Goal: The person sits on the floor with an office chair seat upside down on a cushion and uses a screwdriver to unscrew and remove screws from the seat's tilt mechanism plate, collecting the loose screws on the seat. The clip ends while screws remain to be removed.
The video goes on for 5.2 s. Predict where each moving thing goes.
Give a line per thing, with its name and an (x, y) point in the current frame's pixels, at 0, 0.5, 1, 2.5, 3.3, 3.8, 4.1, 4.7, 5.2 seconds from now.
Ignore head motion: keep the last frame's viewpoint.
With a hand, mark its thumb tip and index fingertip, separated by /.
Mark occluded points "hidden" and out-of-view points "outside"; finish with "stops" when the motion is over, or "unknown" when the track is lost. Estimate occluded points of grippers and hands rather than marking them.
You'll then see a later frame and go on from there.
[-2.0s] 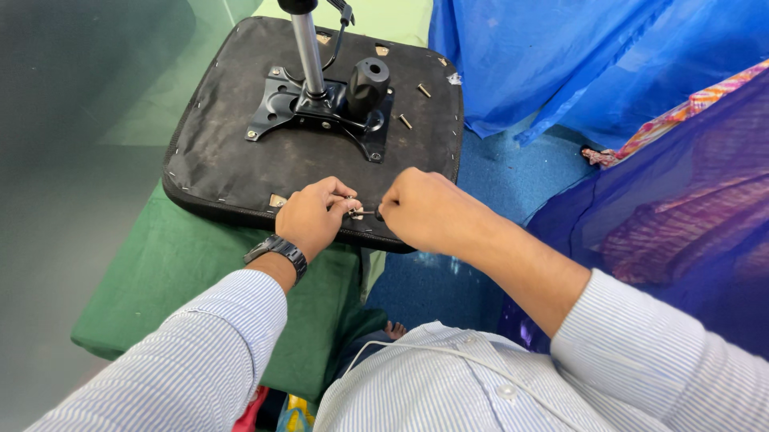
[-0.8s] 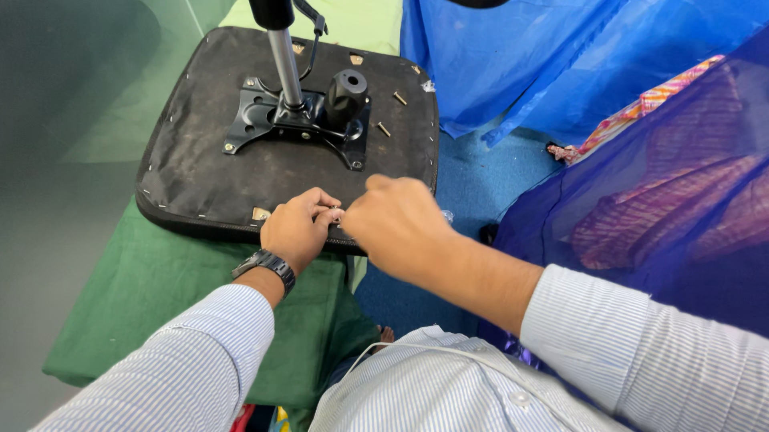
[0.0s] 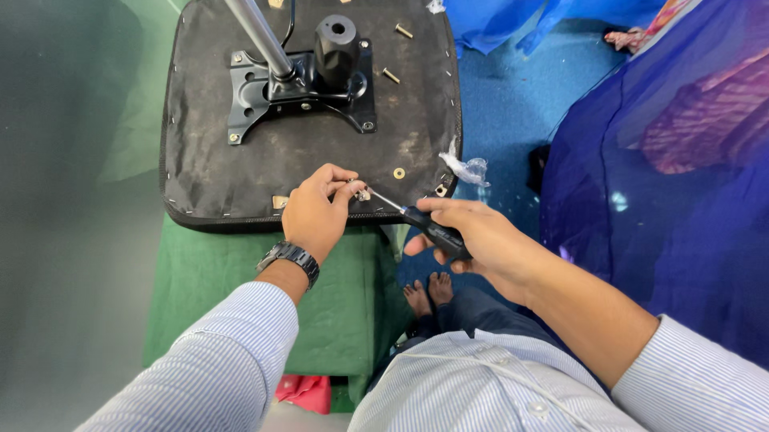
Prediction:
black-handled screwdriver: (421, 221) (385, 249) (382, 240) (424, 181) (414, 179) (412, 182) (414, 169) (394, 174) (394, 173)
long metal screw: (353, 181) (357, 181) (355, 183) (340, 166) (346, 166) (340, 178) stops
left hand: (354, 181)/(352, 183) (360, 183)/(356, 184) (361, 185)/(357, 186) (349, 168)/(340, 166) (366, 192)/(355, 192) (373, 181)/(342, 203) (368, 201)/(364, 183) (371, 190)/(350, 210) (373, 196)/(357, 205)
right hand: (439, 218)/(419, 205) (393, 245)/(380, 264) (389, 228)/(376, 252) (426, 202)/(416, 177) (414, 199)/(407, 178) (413, 200)/(405, 181) (412, 187)/(412, 164) (389, 190)/(386, 177) (391, 180)/(383, 172)

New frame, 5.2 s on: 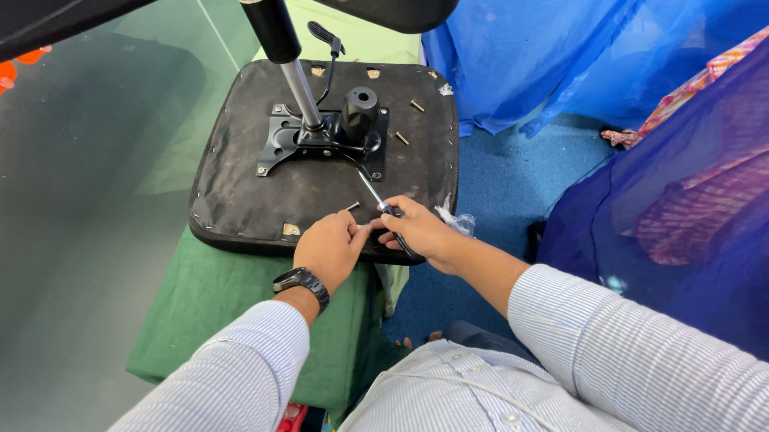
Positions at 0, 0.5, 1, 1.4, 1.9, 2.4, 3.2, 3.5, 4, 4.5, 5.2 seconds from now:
black-handled screwdriver: (388, 211) (379, 196) (382, 203) (371, 213) (363, 215) (358, 207) (349, 209) (349, 204) (354, 204) (359, 209) (365, 214)
left hand: (367, 229)/(351, 236) (333, 254)/(332, 239) (338, 252)/(336, 236) (338, 250)/(330, 232) (342, 253)/(337, 232) (345, 249)/(339, 235) (343, 249)/(342, 237) (342, 246)/(342, 237) (339, 244)/(339, 236) (337, 247)/(337, 238) (347, 248)/(342, 242)
right hand: (384, 217)/(379, 210) (393, 213)/(381, 188) (392, 212)/(391, 197) (364, 205)/(376, 202) (347, 202)/(366, 199) (357, 224)/(347, 210) (348, 221)/(328, 194) (336, 226)/(330, 197) (336, 219)/(332, 201) (359, 206)/(340, 185) (354, 207)/(338, 184)

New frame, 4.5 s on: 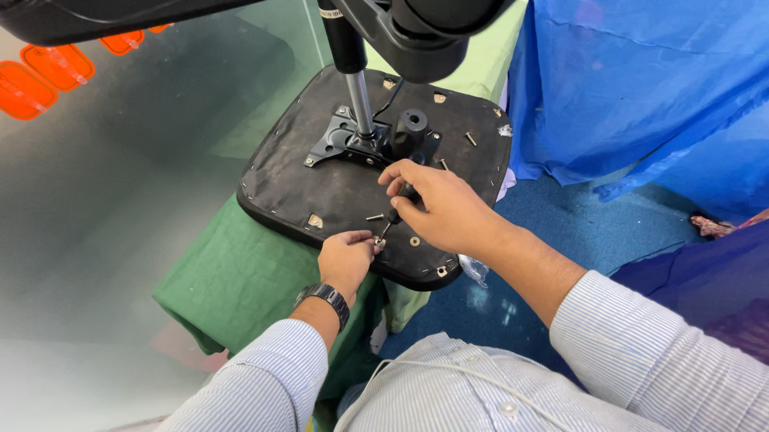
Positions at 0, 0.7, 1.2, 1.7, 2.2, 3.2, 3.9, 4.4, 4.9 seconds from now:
left hand: (370, 242)/(373, 235) (379, 246)/(376, 240) (385, 243)/(381, 235) stops
right hand: (398, 206)/(386, 183) (393, 206)/(385, 182) (395, 211)/(379, 170) (406, 205)/(387, 176) (411, 204)/(397, 175) (412, 200)/(394, 166) (403, 218)/(388, 190) (408, 212)/(390, 172) (417, 205)/(400, 167)

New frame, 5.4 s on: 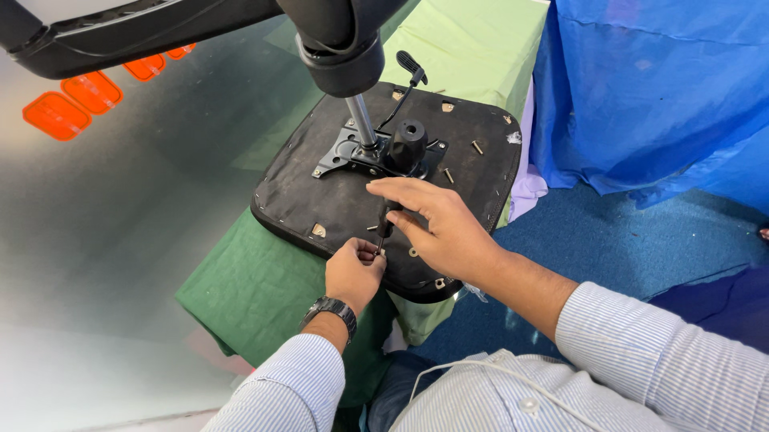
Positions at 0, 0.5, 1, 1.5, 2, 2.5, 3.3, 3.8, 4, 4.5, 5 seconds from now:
black-handled screwdriver: (386, 220) (384, 222) (382, 219) (407, 217) (439, 247) (455, 259) (448, 263) (438, 254) (439, 254) (435, 248) (435, 249)
left hand: (383, 257)/(375, 254) (384, 260)/(375, 255) (382, 254)/(370, 255) (379, 245)/(364, 248) (385, 240)/(361, 267) (374, 252)/(368, 251) (382, 263)/(373, 238) (378, 249)/(364, 262) (374, 238)/(359, 257) (389, 265)/(378, 236) (379, 243)/(361, 264)
right hand: (390, 218)/(368, 186) (384, 221)/(362, 189) (379, 234)/(364, 202) (414, 201)/(398, 167) (438, 200)/(429, 182) (439, 220)/(424, 221) (430, 230)/(419, 232) stops

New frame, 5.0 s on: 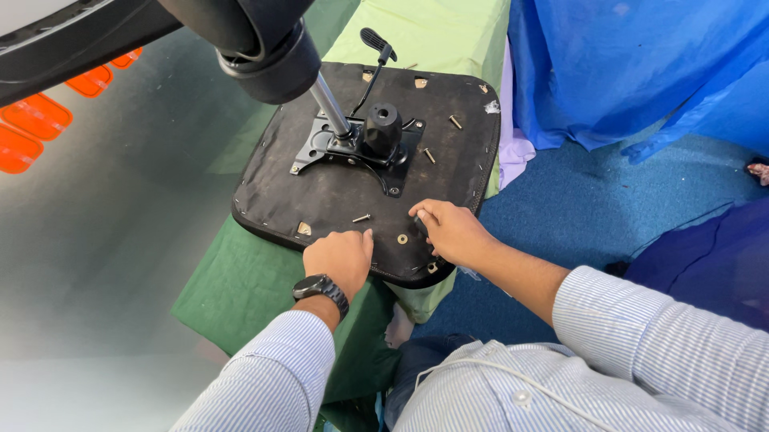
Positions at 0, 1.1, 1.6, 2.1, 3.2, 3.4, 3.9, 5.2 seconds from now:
left hand: (370, 233)/(355, 256) (372, 227)/(355, 258) (362, 248)/(362, 237) (374, 226)/(356, 254) (374, 224)/(357, 256) (378, 245)/(352, 234) (366, 242)/(354, 247) (369, 229)/(353, 257)

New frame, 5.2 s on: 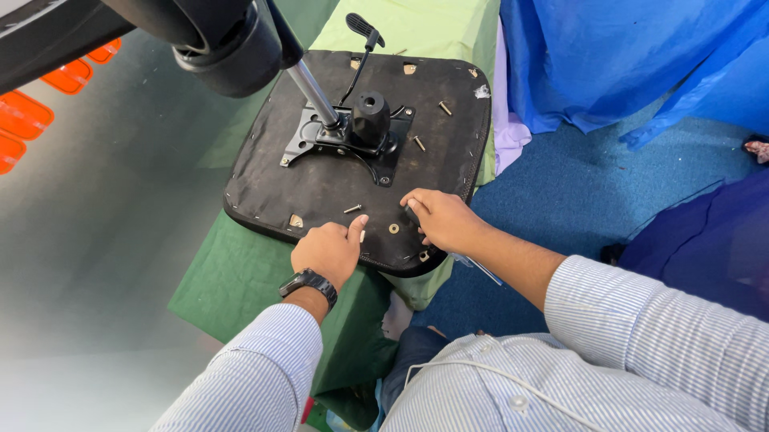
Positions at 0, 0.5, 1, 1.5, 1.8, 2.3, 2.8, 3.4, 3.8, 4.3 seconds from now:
black-handled screwdriver: (417, 221) (425, 219) (348, 193) (339, 197) (343, 194) (345, 196) (351, 192) (349, 194) (348, 197) (339, 198)
left hand: (364, 217)/(349, 246) (360, 243)/(353, 224) (363, 237)/(355, 233) (364, 236)/(357, 233) (365, 236)/(356, 235) (364, 237)/(356, 235) (365, 238)/(357, 236) (366, 236)/(357, 238) (368, 237)/(356, 235) (372, 239)/(356, 241)
right hand: (409, 203)/(403, 202) (408, 194)/(398, 191) (344, 171)/(352, 146) (337, 180)/(324, 155) (341, 176)/(327, 155) (345, 181)/(334, 153) (354, 174)/(344, 143) (353, 181)/(342, 149) (354, 183)/(339, 152) (345, 188)/(323, 149)

